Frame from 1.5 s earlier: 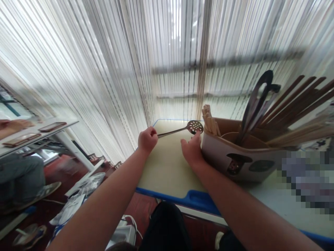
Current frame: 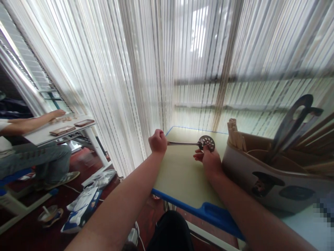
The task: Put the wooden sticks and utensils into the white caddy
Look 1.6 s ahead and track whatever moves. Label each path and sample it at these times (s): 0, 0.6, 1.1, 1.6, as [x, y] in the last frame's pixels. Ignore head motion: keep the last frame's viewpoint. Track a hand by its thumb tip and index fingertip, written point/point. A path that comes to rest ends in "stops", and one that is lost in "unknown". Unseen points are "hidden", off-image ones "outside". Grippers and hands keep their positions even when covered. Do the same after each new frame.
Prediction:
metal slotted skimmer spoon: [190, 144] [190, 142] [186, 139] [180, 143]
left hand: [160, 134]/[162, 133] [167, 128]/[169, 132] [173, 131]/[174, 132] [176, 135]/[176, 138]
right hand: [203, 143]/[201, 146] [204, 147]/[201, 147] [197, 145]/[195, 149] [184, 154]/[188, 150]

